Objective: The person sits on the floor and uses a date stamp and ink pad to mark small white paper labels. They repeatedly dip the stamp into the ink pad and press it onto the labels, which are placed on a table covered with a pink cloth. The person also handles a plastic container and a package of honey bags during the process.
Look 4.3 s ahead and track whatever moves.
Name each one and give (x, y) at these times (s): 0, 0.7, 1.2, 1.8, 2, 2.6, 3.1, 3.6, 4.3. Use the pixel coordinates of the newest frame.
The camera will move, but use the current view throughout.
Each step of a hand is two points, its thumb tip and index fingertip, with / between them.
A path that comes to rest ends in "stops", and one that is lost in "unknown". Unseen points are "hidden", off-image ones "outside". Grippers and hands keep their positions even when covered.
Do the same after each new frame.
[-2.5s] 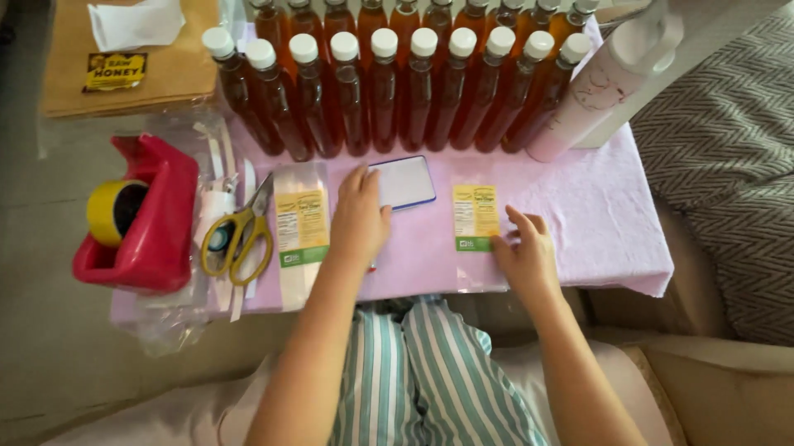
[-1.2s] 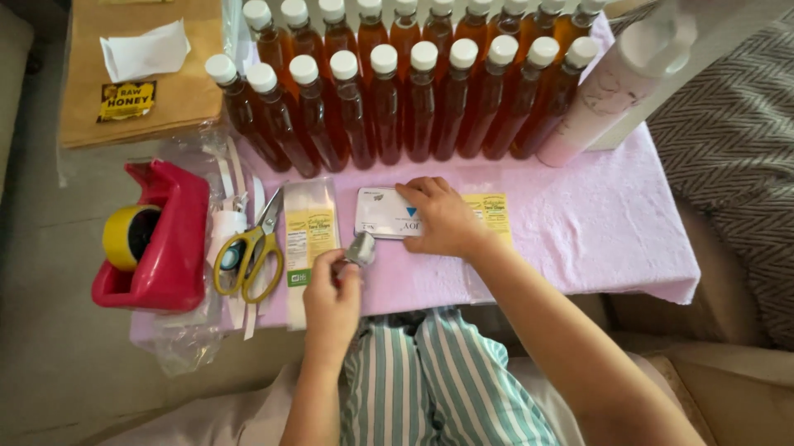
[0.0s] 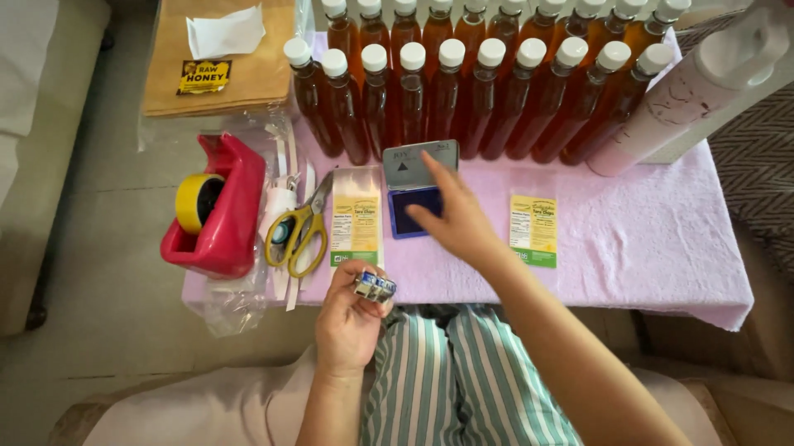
date stamp with red handle: (372, 286) (453, 231) (503, 174) (469, 188) (466, 190) (477, 187) stops
blue ink pad with hinged lid: (418, 195) (425, 171) stops
left hand: (361, 290)/(371, 273) (433, 223)/(442, 214) (522, 194)/(517, 144) (480, 193)/(480, 166) (476, 196)/(472, 164) (477, 196)/(478, 169) (479, 197)/(478, 165) (478, 198)/(479, 168) (481, 199)/(483, 169)
right hand: (412, 211)/(422, 156) (451, 260)/(463, 197) (486, 189)/(503, 150) (468, 204)/(470, 167) (465, 204)/(466, 168) (472, 203)/(475, 168) stops

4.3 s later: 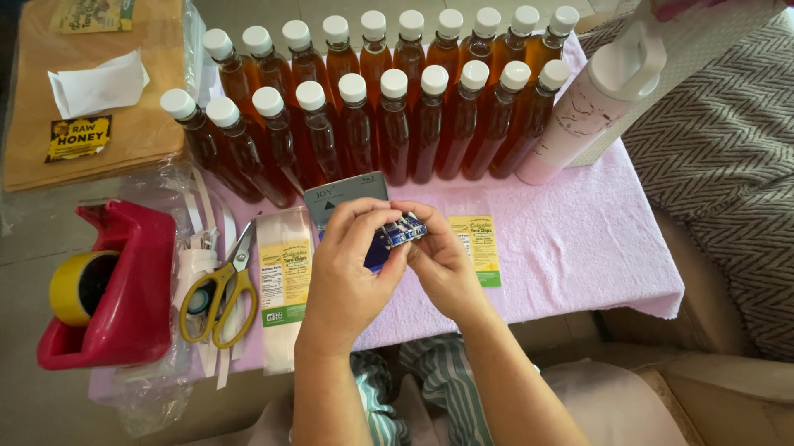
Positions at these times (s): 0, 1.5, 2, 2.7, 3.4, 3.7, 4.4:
date stamp with red handle: (402, 230) (395, 227) (391, 222) (396, 222) (395, 225) (404, 235) (425, 248)
left hand: (404, 242)/(398, 213) (412, 234)/(398, 207) (413, 229)/(395, 209) (419, 231)/(399, 210) (420, 233)/(401, 212) (430, 247)/(420, 218) (435, 262)/(444, 229)
right hand: (400, 242)/(398, 202) (393, 248)/(391, 214) (392, 242)/(387, 216) (393, 248)/(394, 220) (388, 255)/(394, 221) (394, 253)/(405, 224) (415, 232)/(433, 214)

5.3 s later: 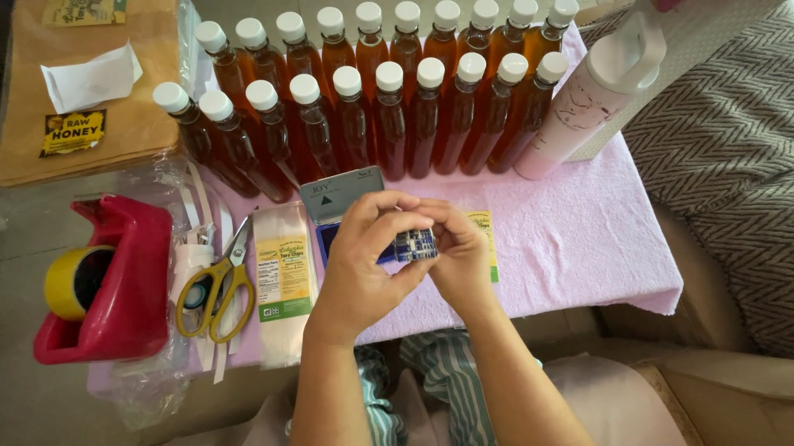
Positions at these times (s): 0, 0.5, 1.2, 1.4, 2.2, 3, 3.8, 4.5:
date stamp with red handle: (416, 244) (405, 236) (406, 237) (408, 240) (427, 257) (420, 243) (402, 229) (415, 238)
left hand: (432, 256)/(430, 224) (425, 246)/(416, 220) (434, 245)/(420, 222) (435, 247)/(420, 223) (448, 260)/(448, 232) (447, 247)/(441, 218) (433, 239)/(418, 209) (441, 250)/(433, 217)
right hand: (403, 238)/(415, 213) (391, 246)/(399, 224) (389, 249)/(399, 232) (388, 249)/(399, 234) (409, 239)/(417, 227) (405, 240)/(414, 227) (395, 246)/(399, 232) (401, 248)/(410, 228)

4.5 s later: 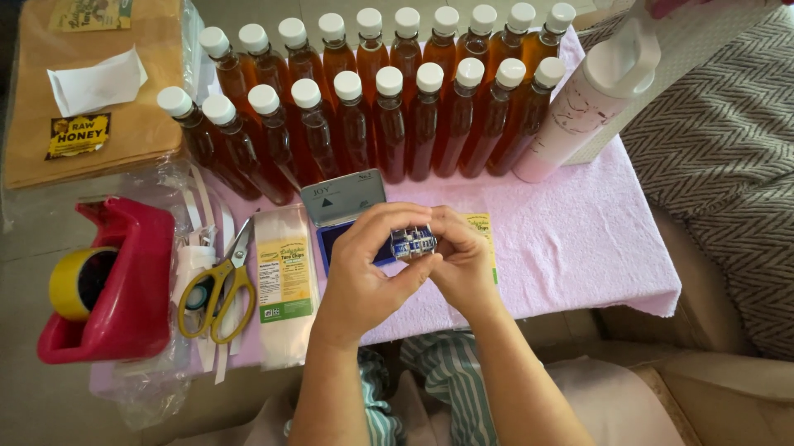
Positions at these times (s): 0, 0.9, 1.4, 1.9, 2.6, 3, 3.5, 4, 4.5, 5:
date stamp with red handle: (413, 242) (423, 252) (421, 248) (412, 241) (407, 241) (405, 234) (399, 230) (399, 228) (400, 230) (416, 239)
left hand: (438, 254)/(430, 221) (450, 260)/(441, 232) (444, 249)/(439, 228) (434, 246)/(428, 223) (428, 246)/(420, 223) (425, 243)/(414, 220) (425, 237)/(405, 219) (423, 237)/(404, 221) (425, 240)/(406, 220) (436, 251)/(434, 223)
right hand: (399, 251)/(408, 231) (402, 250)/(411, 236) (397, 258)/(408, 238) (393, 253)/(406, 243) (391, 257)/(400, 247) (388, 256)/(395, 250) (387, 259)/(398, 260) (388, 262)/(399, 258) (392, 258)/(399, 254) (397, 247)/(410, 235)

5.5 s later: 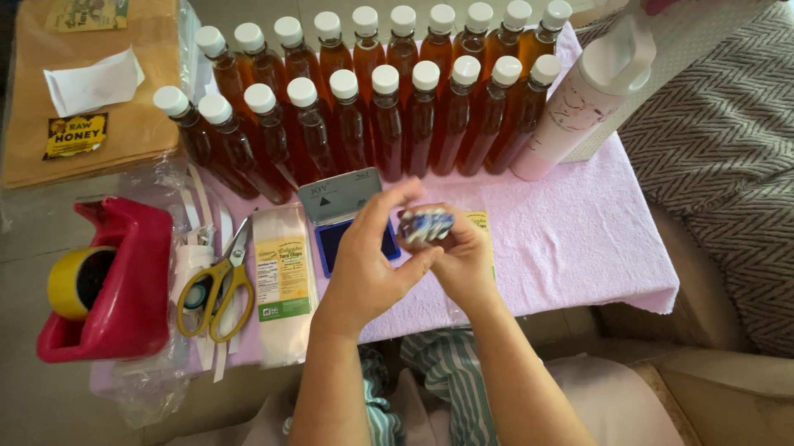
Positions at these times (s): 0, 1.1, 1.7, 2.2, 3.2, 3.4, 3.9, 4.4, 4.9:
date stamp with red handle: (426, 225) (322, 213) (172, 355) (157, 410) (169, 410) (186, 396) (338, 231) (350, 230) (352, 228)
small white paper slip: (92, 82) (92, 82) (92, 82) (92, 82) (139, 175) (349, 241) (408, 282) (414, 275) (414, 277)
left hand: (439, 248)/(418, 190) (301, 207)/(305, 209) (138, 361)/(158, 345) (118, 416)/(137, 398) (139, 406)/(162, 388) (153, 389)/(178, 370) (341, 237)/(332, 211) (350, 232)/(346, 205) (354, 232)/(350, 206)
right hand: (395, 242)/(409, 225) (378, 232)/(386, 201) (223, 284)/(208, 270) (112, 189)/(86, 168) (184, 179)/(175, 148) (368, 250)/(380, 222) (424, 292)/(439, 256) (418, 297)/(442, 252) (415, 301)/(442, 256)

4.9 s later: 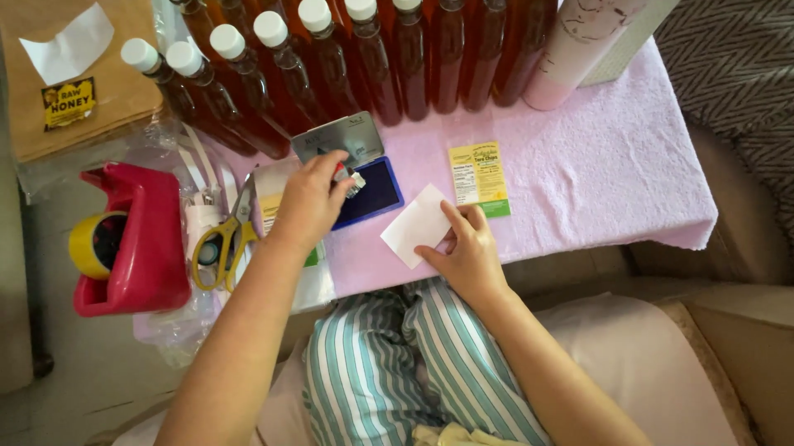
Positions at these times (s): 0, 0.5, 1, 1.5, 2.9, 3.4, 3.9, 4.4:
date stamp with red handle: (350, 178) (349, 180) (356, 179) (345, 178) (358, 213) (347, 227) (358, 181) (351, 182)
left hand: (353, 183)/(346, 156) (353, 182)/(346, 155) (358, 184)/(351, 152) (351, 176)/(344, 144) (359, 213)/(341, 183) (344, 225)/(323, 201) (362, 184)/(348, 154) (359, 190)/(341, 151)
right hand: (421, 249)/(446, 201) (421, 250)/(445, 202) (422, 252)/(445, 202) (423, 250)/(446, 202) (423, 249)/(448, 201) (425, 248)/(450, 200) (423, 247)/(449, 201) (439, 245)/(450, 208)

